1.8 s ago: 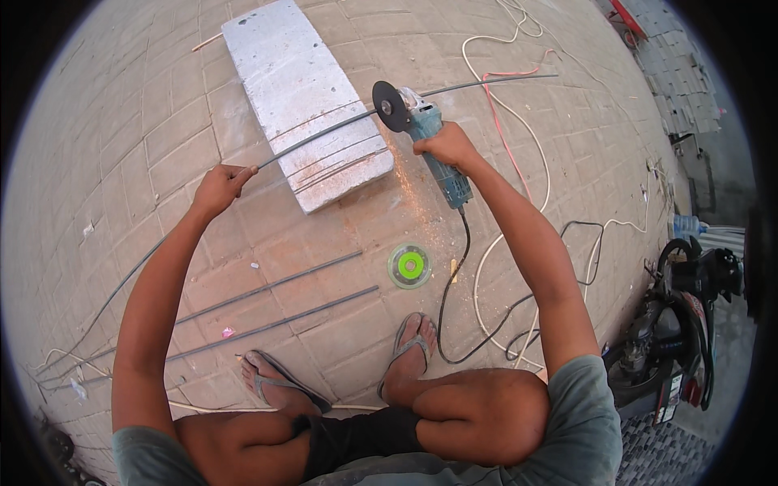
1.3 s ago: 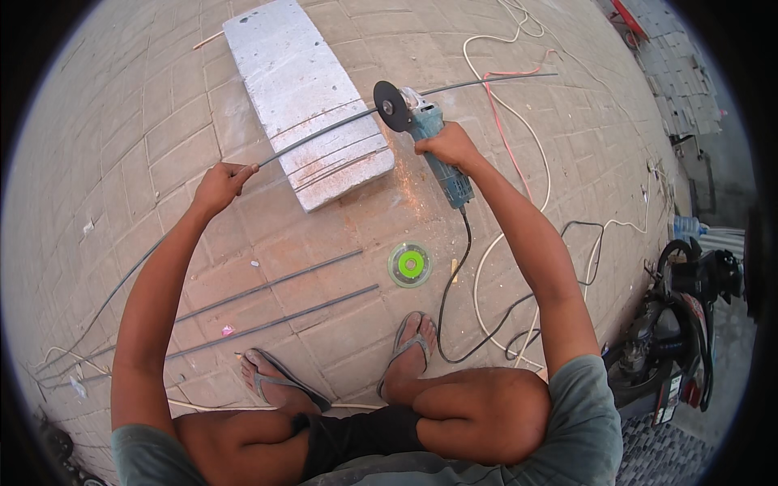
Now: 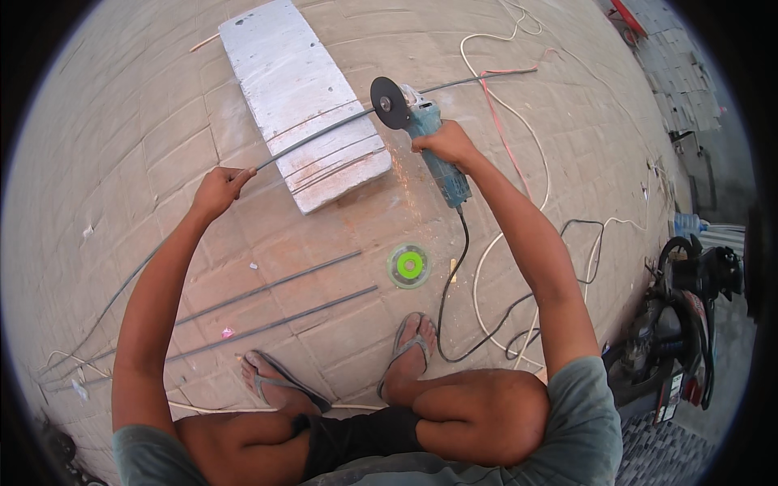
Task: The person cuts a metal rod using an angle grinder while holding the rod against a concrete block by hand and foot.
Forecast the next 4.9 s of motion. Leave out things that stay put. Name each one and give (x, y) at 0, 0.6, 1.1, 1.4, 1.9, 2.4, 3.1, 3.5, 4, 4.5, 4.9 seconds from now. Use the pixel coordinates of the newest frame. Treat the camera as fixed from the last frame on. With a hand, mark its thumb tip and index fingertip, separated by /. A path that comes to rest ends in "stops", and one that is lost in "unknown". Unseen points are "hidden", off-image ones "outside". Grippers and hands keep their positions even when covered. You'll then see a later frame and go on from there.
teal angle grinder: (425, 129) (426, 128) (462, 152) (500, 185) (524, 199) (535, 221) (527, 217) (519, 215) (515, 212) (525, 210) (538, 223)
long steel rod: (264, 164) (264, 163) (264, 168) (217, 194) (306, 98) (253, 143) (265, 150) (271, 125) (263, 131) (334, 116) (334, 116)
short steel rod piece: hidden hidden (465, 88) (465, 88) (465, 88) (465, 88) (465, 88) (465, 88) (465, 88) (465, 88) (483, 99)
left hand: (255, 169)/(245, 185) (254, 169)/(241, 189) (251, 175)/(245, 181) (189, 225)/(184, 228) (328, 102)/(319, 95) (232, 170)/(224, 148) (241, 170)/(216, 191) (245, 139)/(216, 171) (246, 147)/(221, 171) (377, 83)/(365, 72) (392, 78)/(368, 75)
right hand: (415, 148)/(427, 147) (415, 148)/(430, 147) (449, 165)/(453, 167) (487, 198)/(489, 198) (508, 207)/(509, 207) (523, 226)/(523, 225) (513, 223)/(516, 220) (503, 222)/(507, 217) (501, 222)/(504, 216) (514, 218)/(512, 214) (528, 231)/(527, 224)

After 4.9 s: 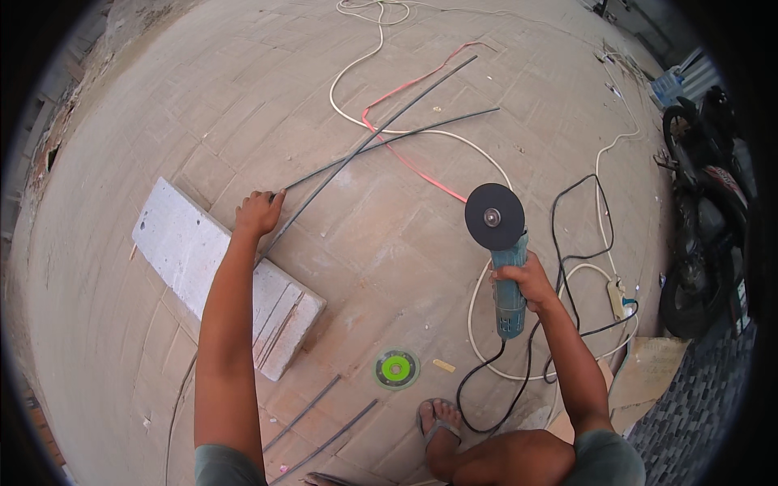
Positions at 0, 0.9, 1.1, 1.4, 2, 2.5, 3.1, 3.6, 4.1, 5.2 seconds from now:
teal angle grinder: (507, 253) (510, 245) (507, 249) (520, 251) (520, 253) (515, 256) (497, 250) (479, 254) (456, 262) (430, 262)
long steel rod: (266, 249) (266, 249) (266, 249) (266, 249) (266, 249) (266, 249) (266, 249) (222, 318) (229, 302) (230, 299)
short steel rod piece: (383, 142) (374, 164) (374, 164) (393, 163) (373, 174) stops
left hand: (284, 191)/(268, 196) (364, 240)/(359, 217) (324, 214)/(308, 201) (343, 204)/(335, 203) (346, 205)/(338, 205) (345, 211)/(333, 205) (217, 281)/(210, 278) (201, 356)/(197, 369) (205, 357)/(201, 372) (208, 346)/(205, 361)
right hand: (498, 272)/(496, 259) (497, 261)/(495, 252) (499, 265)/(497, 253) (509, 266)/(507, 258) (510, 266)/(506, 257) (506, 270)/(503, 259) (484, 265)/(484, 253) (469, 271)/(469, 258) (441, 282)/(444, 266) (420, 285)/(425, 267)

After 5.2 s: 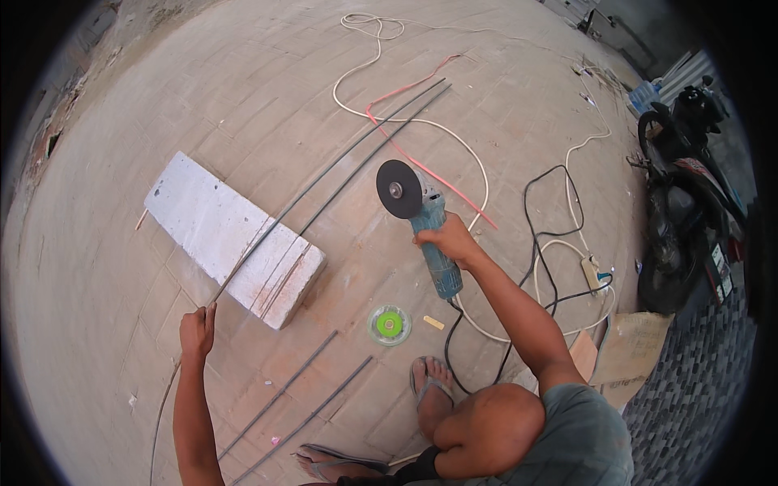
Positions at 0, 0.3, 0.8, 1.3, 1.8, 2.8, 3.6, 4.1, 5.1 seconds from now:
teal angle grinder: (427, 221) (391, 217) (337, 206) (334, 204) stops
long steel rod: (236, 269) (225, 285) (226, 294) stops
left hand: (214, 302)/(207, 320) (220, 296)/(213, 316) (226, 299)/(220, 320) stops
right hand: (418, 238)/(422, 227) (384, 239)/(389, 228) (331, 227)/(349, 220) (329, 228)/(347, 218) (332, 226)/(349, 217) stops

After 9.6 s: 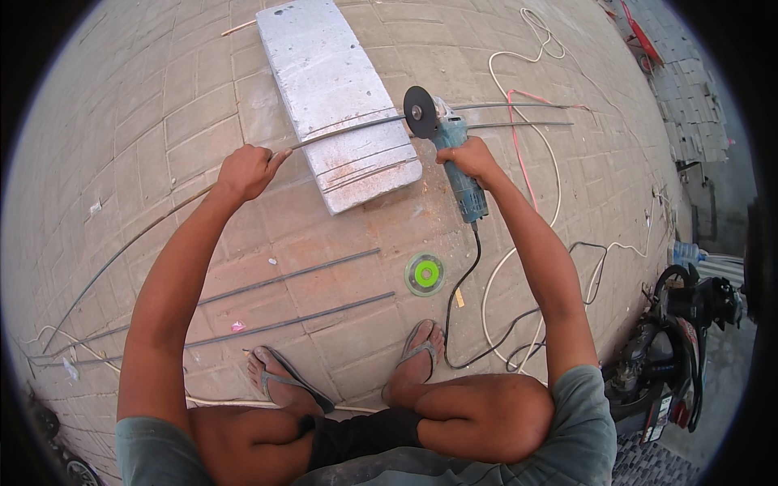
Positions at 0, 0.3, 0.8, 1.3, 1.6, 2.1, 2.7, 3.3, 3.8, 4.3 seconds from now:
teal angle grinder: (451, 141) (451, 140) (450, 139) (452, 140) (453, 142) (453, 142) (452, 141) (452, 143) (447, 146) (490, 185)
long steel rod: (295, 147) (294, 148) (295, 147) (295, 147) (295, 148) (295, 148) (295, 148) (296, 148) (295, 148) (277, 148)
right hand: (439, 159)/(450, 162) (439, 159)/(450, 162) (438, 157)/(452, 161) (440, 159)/(453, 162) (441, 160)/(454, 163) (441, 161)/(454, 164) (440, 160)/(453, 163) (441, 162)/(454, 164) (440, 163)/(454, 164) (479, 195)/(481, 198)

